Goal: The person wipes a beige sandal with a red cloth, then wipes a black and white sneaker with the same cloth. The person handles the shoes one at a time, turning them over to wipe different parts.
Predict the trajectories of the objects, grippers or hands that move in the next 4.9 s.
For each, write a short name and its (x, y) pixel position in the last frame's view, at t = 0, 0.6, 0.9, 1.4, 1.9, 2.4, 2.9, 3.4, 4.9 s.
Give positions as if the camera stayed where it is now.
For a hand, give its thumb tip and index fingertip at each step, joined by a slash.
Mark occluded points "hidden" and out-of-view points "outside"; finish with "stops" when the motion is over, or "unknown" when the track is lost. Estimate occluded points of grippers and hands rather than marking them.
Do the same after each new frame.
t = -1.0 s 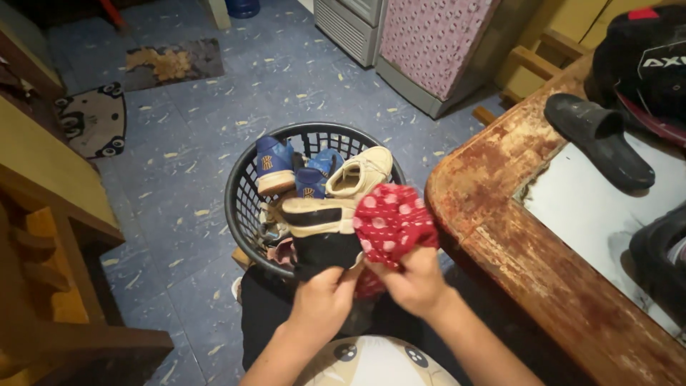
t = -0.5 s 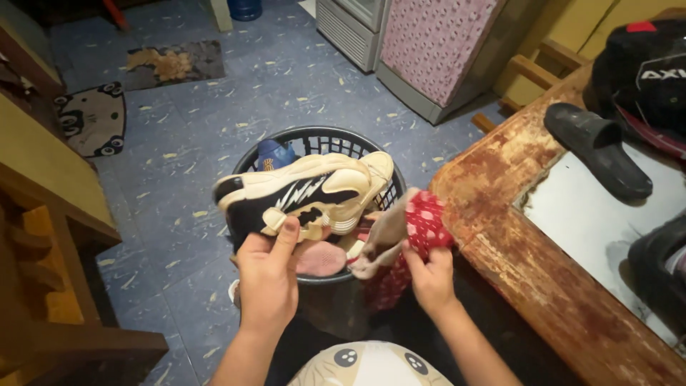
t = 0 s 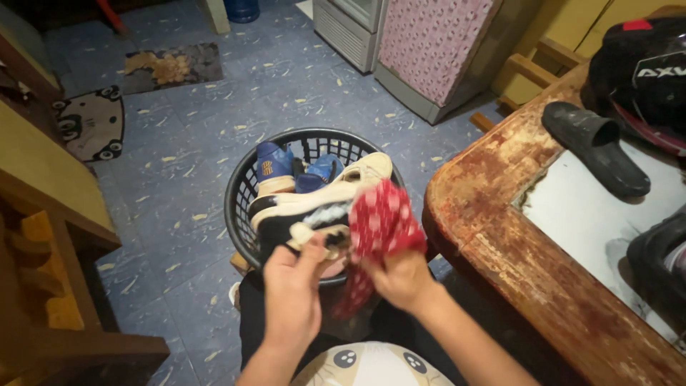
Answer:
black and white sneaker: (313, 220) (312, 231) (332, 250) (334, 243) (338, 245) (328, 241) (322, 234) (344, 238) (282, 234)
red polka-dot cloth: (383, 227) (381, 224) (397, 244) (398, 246) (396, 242) (398, 247) (385, 227) (394, 241) (375, 242)
left hand: (321, 243)/(331, 249) (345, 264)/(330, 288) (350, 274)/(349, 275) (344, 266)/(344, 265) (348, 267)/(343, 270) (329, 255)/(329, 258) (325, 245)/(330, 250) (314, 240)/(322, 231) (271, 238)/(282, 234)
right hand: (356, 254)/(357, 242) (368, 255)/(365, 243) (390, 270)/(381, 254) (399, 266)/(388, 258) (405, 249)/(387, 243) (411, 252)/(394, 242) (376, 250)/(370, 240) (372, 259)/(371, 251) (355, 270)/(352, 252)

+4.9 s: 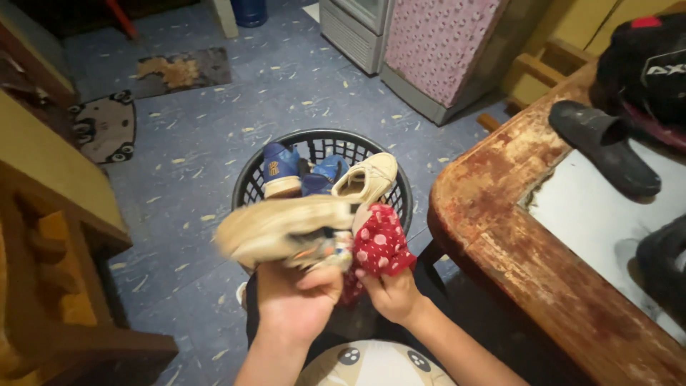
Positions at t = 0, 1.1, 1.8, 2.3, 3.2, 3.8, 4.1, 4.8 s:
black and white sneaker: (287, 233) (308, 256) (307, 264) (340, 272) (391, 270) (360, 243) (369, 229) (358, 219)
red polka-dot cloth: (378, 242) (394, 248) (384, 225) (384, 203) (422, 231) (485, 243) (483, 243) (423, 238)
left hand: (276, 237)/(287, 233) (288, 248)/(318, 231) (308, 247)/(325, 238) (345, 232)/(367, 238) (387, 232)/(387, 245) (337, 218)/(346, 231) (339, 218)/(355, 232) (352, 241)/(350, 258)
right hand: (359, 269)/(356, 252) (368, 272)/(366, 261) (367, 262)/(364, 268) (416, 213)/(378, 213) (406, 256)/(402, 264) (565, 233)/(531, 209) (480, 248)/(486, 215) (425, 262)/(398, 227)

